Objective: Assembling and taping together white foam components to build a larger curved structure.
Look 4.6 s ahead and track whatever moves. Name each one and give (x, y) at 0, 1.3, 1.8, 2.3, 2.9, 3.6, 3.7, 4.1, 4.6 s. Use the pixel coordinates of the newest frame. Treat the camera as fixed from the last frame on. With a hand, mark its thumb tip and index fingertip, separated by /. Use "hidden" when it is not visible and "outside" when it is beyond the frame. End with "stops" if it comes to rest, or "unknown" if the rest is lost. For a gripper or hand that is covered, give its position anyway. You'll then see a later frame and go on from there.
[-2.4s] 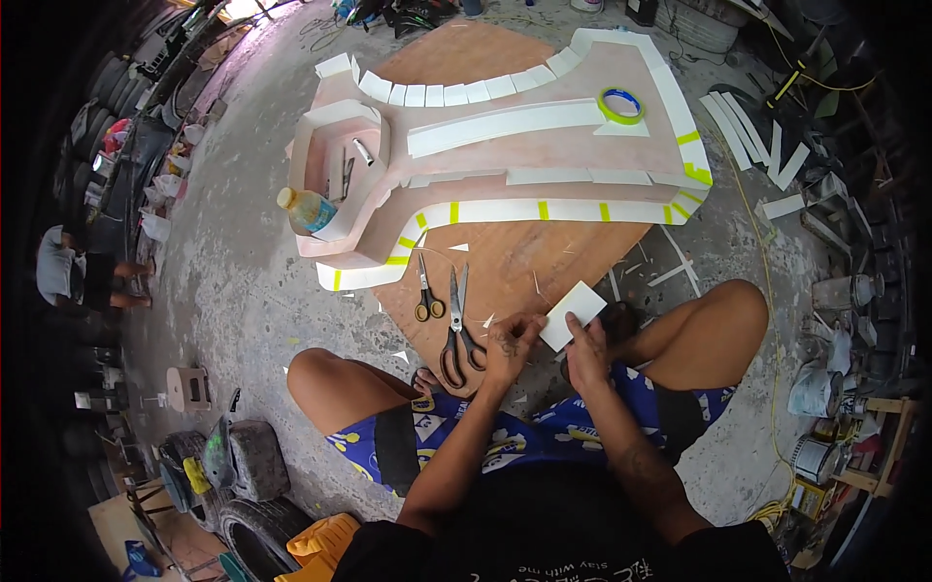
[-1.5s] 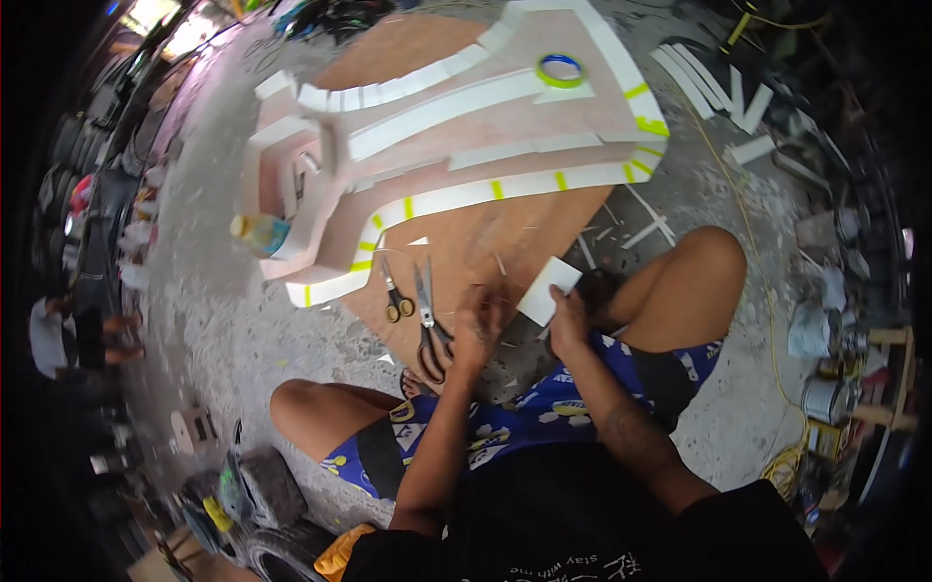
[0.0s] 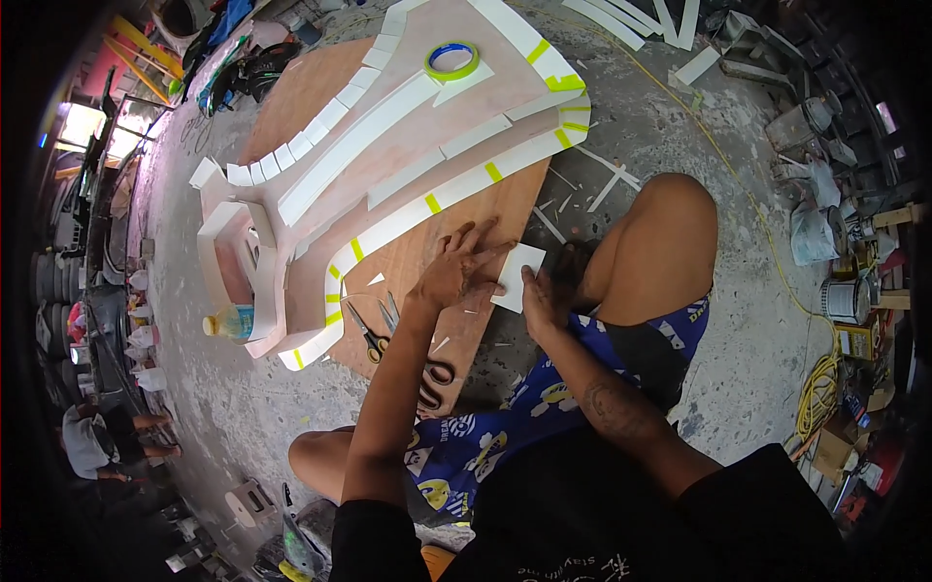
small white rectangular foam sheet: (518, 276) (521, 276) (518, 274) (514, 275) (510, 270) (508, 269) (509, 268) (514, 269) (484, 310)
left hand: (500, 294)/(513, 244) (491, 298)/(517, 242) (489, 297)/(518, 242) (488, 299)/(517, 244) (486, 299)/(517, 246) (489, 295)/(515, 242) (492, 285)/(506, 234) (502, 293)/(497, 290) (462, 351)/(459, 338)
right hand: (526, 265)/(526, 265) (527, 264)/(536, 262) (516, 273)/(525, 267) (498, 272)/(520, 272) (500, 269)/(510, 271) (502, 266)/(507, 269) (503, 266)/(508, 268) (509, 268)/(528, 238) (518, 317)/(521, 306)

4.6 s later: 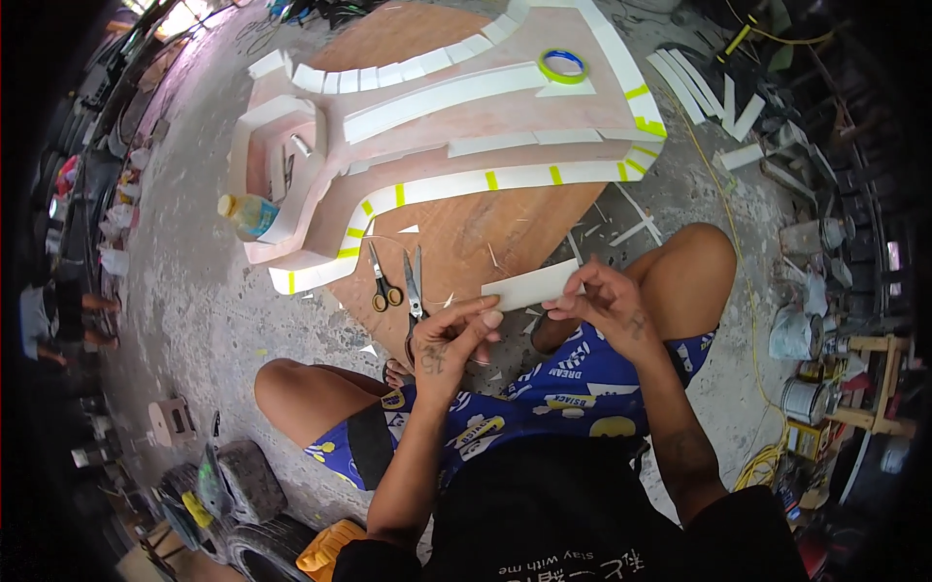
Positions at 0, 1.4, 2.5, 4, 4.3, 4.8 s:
small white rectangular foam sheet: (532, 287) (481, 294) (478, 289) (480, 404) (481, 415) (489, 394)
left hand: (497, 319)/(496, 306) (489, 330)/(480, 308) (434, 315)/(455, 323) (478, 409)/(473, 390) (485, 414)/(476, 400) (463, 411)/(446, 379)
right hand: (563, 301)/(566, 293) (520, 318)/(517, 302) (522, 302)/(511, 287) (514, 396)/(492, 377) (516, 406)/(499, 389) (511, 392)/(494, 364)

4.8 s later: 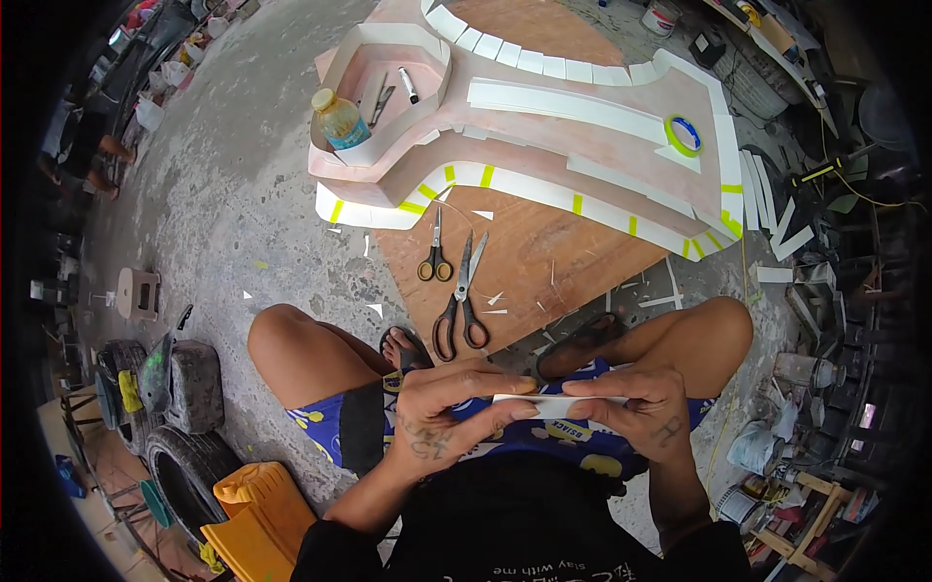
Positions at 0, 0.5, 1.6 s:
small white rectangular foam sheet: (556, 406) (565, 408) (560, 355)
left hand: (525, 414)/(523, 379) (525, 408)/(524, 392) (523, 382)/(515, 363)
right hand: (574, 410)/(569, 379) (579, 408)/(572, 382) (586, 348)/(593, 323)

